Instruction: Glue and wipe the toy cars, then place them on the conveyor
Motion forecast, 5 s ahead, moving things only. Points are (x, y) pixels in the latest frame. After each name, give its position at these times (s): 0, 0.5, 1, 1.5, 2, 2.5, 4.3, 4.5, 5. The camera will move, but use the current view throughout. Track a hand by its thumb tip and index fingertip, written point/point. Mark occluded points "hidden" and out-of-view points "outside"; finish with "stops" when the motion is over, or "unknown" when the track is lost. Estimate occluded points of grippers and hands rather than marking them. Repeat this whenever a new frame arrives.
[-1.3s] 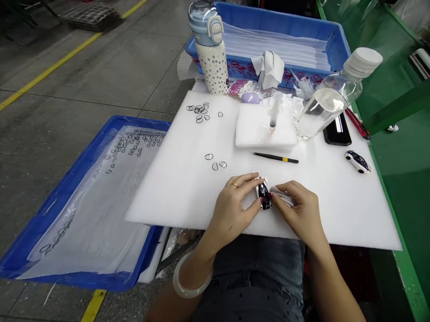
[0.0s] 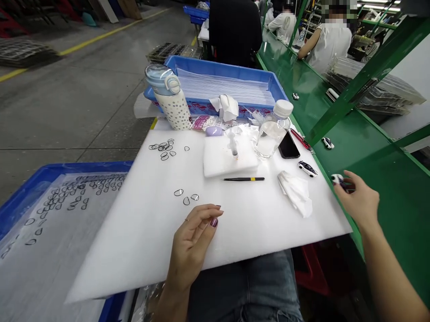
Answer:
white and black toy car: (343, 183) (379, 198) stops
left hand: (213, 219)/(220, 216) (221, 219)/(227, 219) (223, 221)/(228, 222) (222, 221)/(227, 223) (222, 221)/(228, 222) (222, 220)/(229, 221) (274, 249)/(258, 248) stops
right hand: (334, 185)/(339, 174) (308, 150)/(304, 147) (289, 143)/(286, 133) (291, 143)/(288, 134) (290, 140)/(290, 133) (291, 146)/(290, 135) (284, 143)/(290, 131) (290, 149)/(290, 130) (282, 145)/(288, 131)

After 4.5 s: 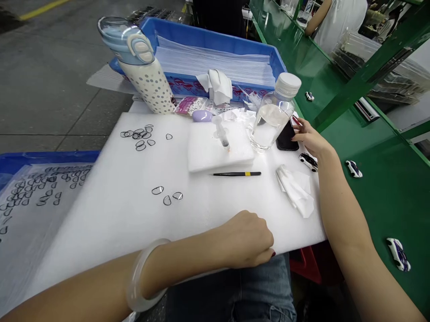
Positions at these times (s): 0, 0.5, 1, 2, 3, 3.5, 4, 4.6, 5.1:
right hand: (292, 139)/(293, 118) (283, 134)/(291, 118) (284, 133)/(290, 117) (292, 140)/(291, 120) (280, 133)/(289, 116) (281, 136)/(289, 117) (292, 137)/(292, 120) (286, 134)/(290, 118) (287, 135)/(291, 120)

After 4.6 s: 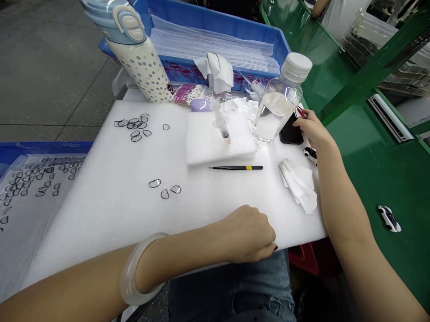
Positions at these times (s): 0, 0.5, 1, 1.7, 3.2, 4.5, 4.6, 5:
right hand: (290, 126)/(295, 110) (291, 128)/(295, 112) (287, 123)/(291, 114) (286, 125)/(291, 122) (285, 131)/(295, 109) stops

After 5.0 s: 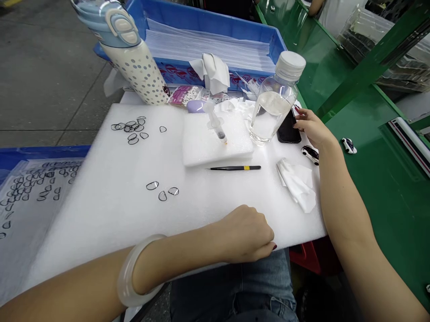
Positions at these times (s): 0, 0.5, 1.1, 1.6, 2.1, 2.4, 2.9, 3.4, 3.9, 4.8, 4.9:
right hand: (291, 127)/(293, 110) (282, 126)/(293, 107) (284, 129)/(291, 108) (285, 125)/(293, 108) (293, 126)/(293, 108) (296, 130)/(294, 106) (290, 128)/(293, 107) (281, 122)/(294, 103) (285, 129)/(291, 105) (300, 127)/(291, 116) (301, 128)/(292, 116)

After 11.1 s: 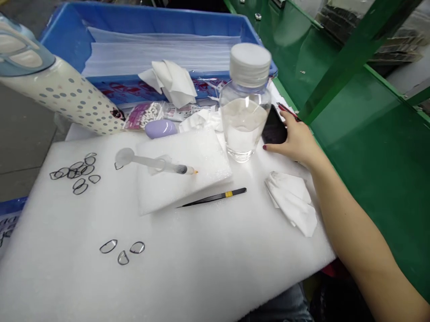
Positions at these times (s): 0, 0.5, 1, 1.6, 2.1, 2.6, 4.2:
white and black toy car: hidden outside outside outside outside (331, 247) (265, 223)
white and black toy car: outside outside outside outside outside (204, 251) (198, 286)
right hand: (264, 148)/(274, 111) (399, 226)/(393, 200) unknown

